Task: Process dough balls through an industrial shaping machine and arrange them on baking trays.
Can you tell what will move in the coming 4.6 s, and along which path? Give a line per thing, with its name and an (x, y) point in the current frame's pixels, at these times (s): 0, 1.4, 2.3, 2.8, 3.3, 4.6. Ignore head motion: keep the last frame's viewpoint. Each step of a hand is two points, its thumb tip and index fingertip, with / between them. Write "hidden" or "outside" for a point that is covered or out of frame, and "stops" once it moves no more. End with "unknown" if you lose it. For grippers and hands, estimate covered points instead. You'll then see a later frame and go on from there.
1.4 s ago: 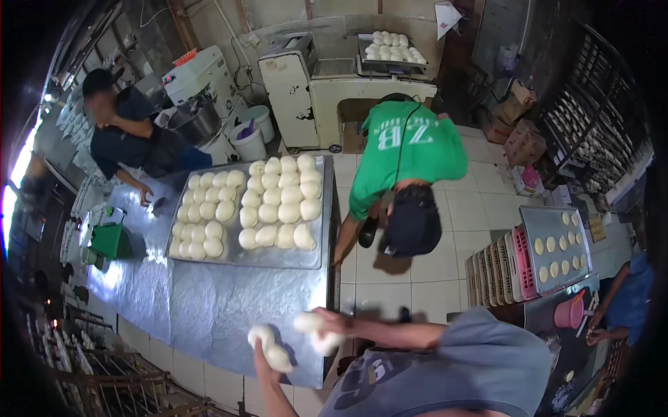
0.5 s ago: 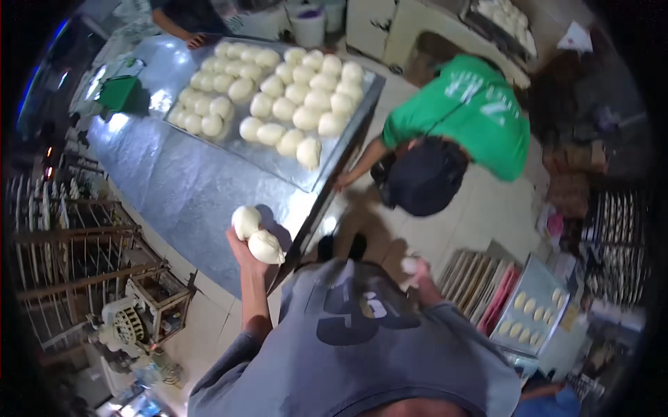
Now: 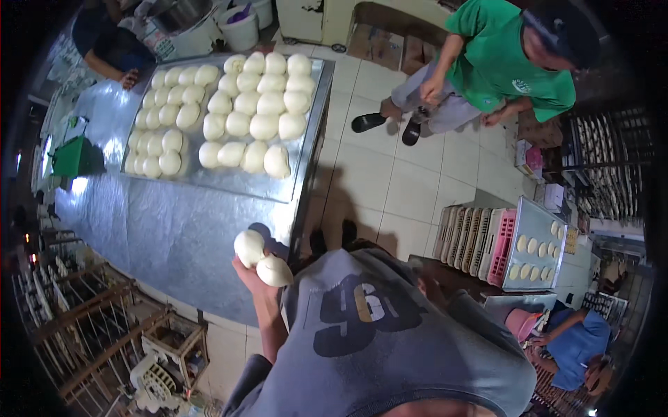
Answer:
pair of dough balls: (261, 259) outside hidden hidden hidden hidden
left hand: (239, 256)/(251, 243) outside outside/(322, 2) outside outside outside
right hand: (411, 267)/(415, 259) outside outside outside outside outside/(340, 1)

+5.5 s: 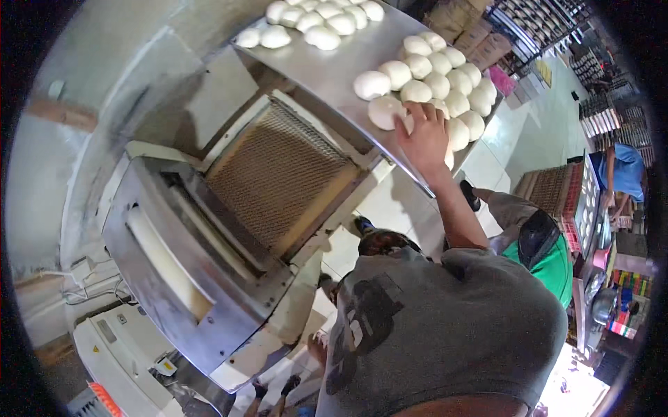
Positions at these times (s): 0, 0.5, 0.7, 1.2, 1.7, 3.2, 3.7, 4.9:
dough ball: (413, 125) (416, 145) (359, 296) (181, 290) (181, 290) hidden hidden hidden
dough ball: (443, 156) (447, 166) (410, 270) (133, 243) hidden hidden hidden hidden
dough ball: hidden hidden hidden hidden hidden (247, 293) (180, 284) hidden
left hand: (297, 308)/(284, 299) (376, 318)/(353, 313) (372, 360)/(301, 309) (219, 342)/(190, 330) (314, 284)/(305, 271) (256, 290)/(220, 286) (241, 324)/(241, 307) (265, 297)/(266, 272)
right hand: (406, 126)/(417, 110) (423, 146)/(417, 121) (404, 296)/(361, 291) (185, 224)/(178, 195) (353, 110)/(354, 89) (178, 271)/(146, 234) (392, 113)/(403, 92) (447, 107)/(466, 97)

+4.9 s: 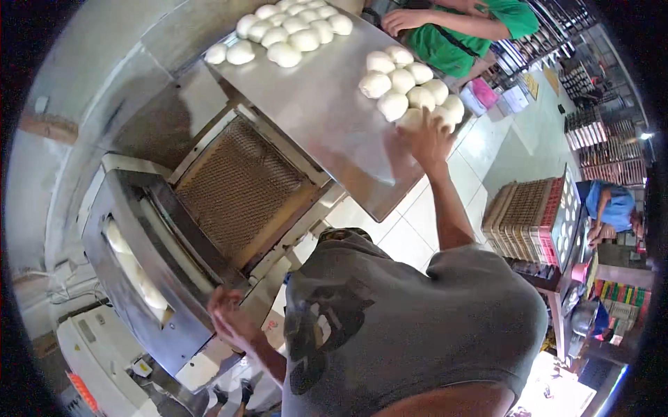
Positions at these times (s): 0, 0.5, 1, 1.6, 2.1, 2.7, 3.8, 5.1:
dough ball: (411, 121) (224, 295) (146, 294) hidden hidden hidden hidden hidden
dough ball: (440, 119) (228, 240) (109, 248) hidden hidden hidden hidden hidden
dough ball: (392, 105) (392, 105) (392, 105) (238, 274) (149, 296) hidden hidden hidden
dough ball: (375, 84) (375, 84) (375, 84) (223, 250) (117, 250) hidden hidden hidden
pair of dough balls: hidden hidden hidden hidden (410, 92) (234, 272) hidden hidden
dough ball: hidden hidden hidden hidden hidden hidden (337, 181) (144, 305)
left hand: (214, 311)/(216, 288) (234, 296)/(195, 295) (182, 333)/(180, 317) (224, 285)/(213, 269) (160, 335)/(158, 313) (213, 291)/(199, 272) (299, 241)/(276, 211) (153, 347)/(141, 327)
right hand: (407, 125)/(429, 115) (187, 228)/(176, 205) (318, 117)/(333, 106) (203, 258)/(173, 250) (284, 98)/(287, 89) (198, 265)/(170, 232) (350, 198)/(332, 170) (147, 227)/(152, 187)

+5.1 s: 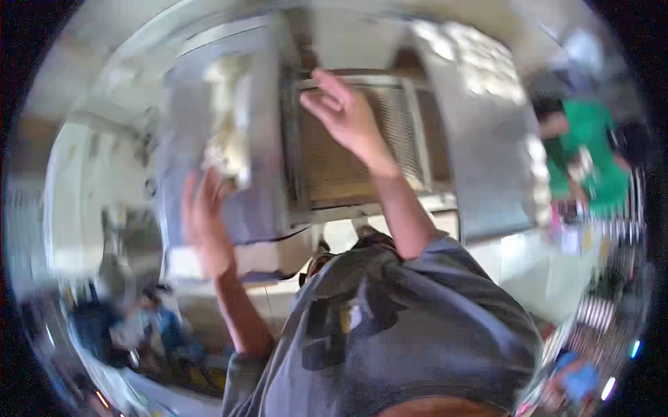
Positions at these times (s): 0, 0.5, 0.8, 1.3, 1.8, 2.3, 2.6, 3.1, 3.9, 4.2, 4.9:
dough ball: hidden (538, 188) (455, 188) (221, 153) (221, 153) hidden hidden hidden hidden hidden hidden
dough ball: hidden hidden (469, 209) (223, 89) (223, 89) hidden hidden hidden hidden hidden hidden
dough ball: hidden hidden hidden (545, 166) (535, 157) (231, 193) (228, 145) (228, 145) hidden hidden hidden
dough ball: hidden hidden hidden (550, 147) (542, 140) (292, 64) (242, 79) hidden hidden hidden hidden
pair of dough balls: hidden (472, 79) (472, 79) (472, 79) (472, 79) (472, 79) (472, 79) (447, 100) (243, 116) hidden hidden
dough ball: hidden hidden hidden hidden hidden hidden hidden (507, 84) (507, 84) (502, 86) (223, 157)
dough ball: hidden hidden hidden hidden hidden hidden hidden (522, 91) (522, 91) (518, 86) (242, 72)
left hand: (202, 203)/(194, 174) (361, 195)/(373, 188) (470, 205)/(445, 167) (218, 191)/(211, 176) (345, 203)/(349, 195) (224, 198)/(216, 183) (224, 223)/(230, 207) (359, 194)/(347, 170) (240, 202)/(254, 190) (315, 188)/(323, 180) (216, 182)/(211, 177)
right hand: (309, 96)/(329, 73) (534, 190)/(548, 191) (482, 223)/(477, 185) (320, 89)/(318, 68) (534, 143)/(540, 140) (299, 30)/(295, 26) (400, 67)/(410, 69) (454, 106)/(452, 82) (482, 74)/(499, 90) (501, 83)/(508, 85) (261, 62)/(258, 52)

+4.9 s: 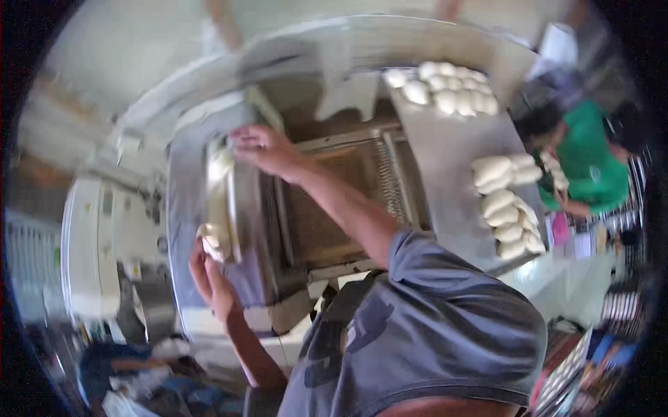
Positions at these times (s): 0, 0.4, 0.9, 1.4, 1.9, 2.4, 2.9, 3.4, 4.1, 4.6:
dough ball: (214, 241) (234, 224) hidden hidden hidden hidden hidden hidden hidden hidden
dough ball: (446, 102) (444, 99) (322, 253) (222, 229) hidden hidden hidden hidden hidden hidden
dough ball: (464, 103) (464, 98) (371, 244) (220, 155) hidden hidden hidden hidden hidden hidden
dough ball: hidden hidden (482, 98) (482, 98) (476, 100) (277, 261) (225, 239) (225, 239) hidden hidden
dough ball: hidden hidden (497, 103) (497, 103) (492, 99) (324, 201) (225, 155) (225, 155) hidden hidden
dough ball: (415, 92) (415, 92) (415, 92) (415, 92) (415, 92) (415, 92) (415, 92) (407, 102) (220, 240) (220, 240)
dough ball: (395, 78) (395, 78) (395, 78) (395, 78) (395, 78) (395, 78) (395, 78) (391, 81) (219, 163) (219, 163)
left hand: (212, 260)/(208, 255) (267, 267)/(278, 262) (323, 259)/(308, 230) (206, 265)/(208, 248) (284, 264)/(289, 256) (274, 276)/(254, 265) (192, 258)/(179, 245) (271, 256)/(271, 245) (210, 263)/(212, 248) (267, 283)/(276, 280)
right hand: (236, 151)/(234, 139) (446, 101)/(466, 109) (368, 238)/(336, 218) (314, 119)/(316, 114) (474, 97)/(488, 98) (319, 189)/(301, 164) (242, 133)/(242, 118) (393, 86)/(397, 80) (262, 124)/(264, 127) (420, 72)/(426, 66)

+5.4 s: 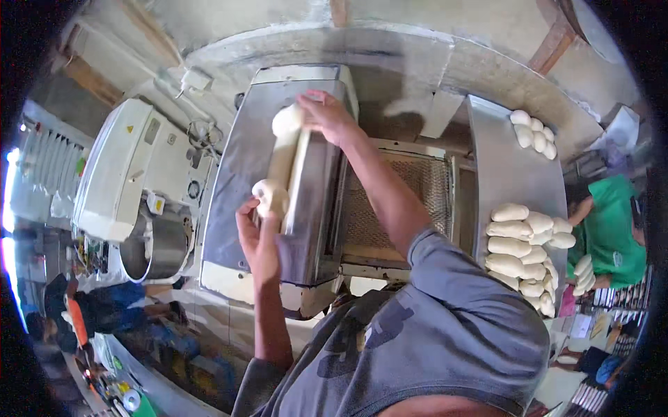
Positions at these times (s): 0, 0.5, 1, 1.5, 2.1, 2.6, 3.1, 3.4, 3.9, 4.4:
dough ball: (270, 197) (289, 193) hidden hidden hidden hidden hidden hidden hidden hidden
dough ball: (289, 122) (309, 127) hidden hidden hidden hidden hidden hidden hidden hidden
dough ball: (523, 136) (519, 135) (371, 220) (258, 209) (287, 195) hidden hidden hidden hidden hidden
dough ball: (520, 118) (517, 119) (416, 236) (285, 125) (303, 133) hidden hidden hidden hidden hidden
dough ball: (539, 141) (539, 141) hidden hidden (529, 135) (485, 148) (267, 248) (286, 195) hidden hidden
dough ball: (535, 124) (535, 124) hidden hidden (529, 123) (504, 169) (308, 135) (296, 130) hidden hidden
dough ball: (547, 133) (547, 133) (547, 133) (547, 133) (547, 133) (547, 133) (547, 133) (547, 133) (547, 133) (558, 119)
left hand: (273, 215)/(261, 207) (303, 264)/(311, 265) (358, 257)/(342, 232) (274, 233)/(226, 194) (323, 271)/(321, 257) (415, 259)/(386, 226) (272, 266)/(247, 231) (280, 229)/(273, 203) (463, 276)/(452, 248) (479, 273)/(470, 241)
right hand: (302, 99)/(301, 98) (512, 122)/(526, 118) (399, 224)/(386, 192) (293, 95)/(287, 100) (523, 125)/(530, 119) (490, 153)/(486, 143) (312, 99)/(312, 81) (345, 119)/(342, 114) (502, 140)/(503, 147) (554, 118)/(562, 117)

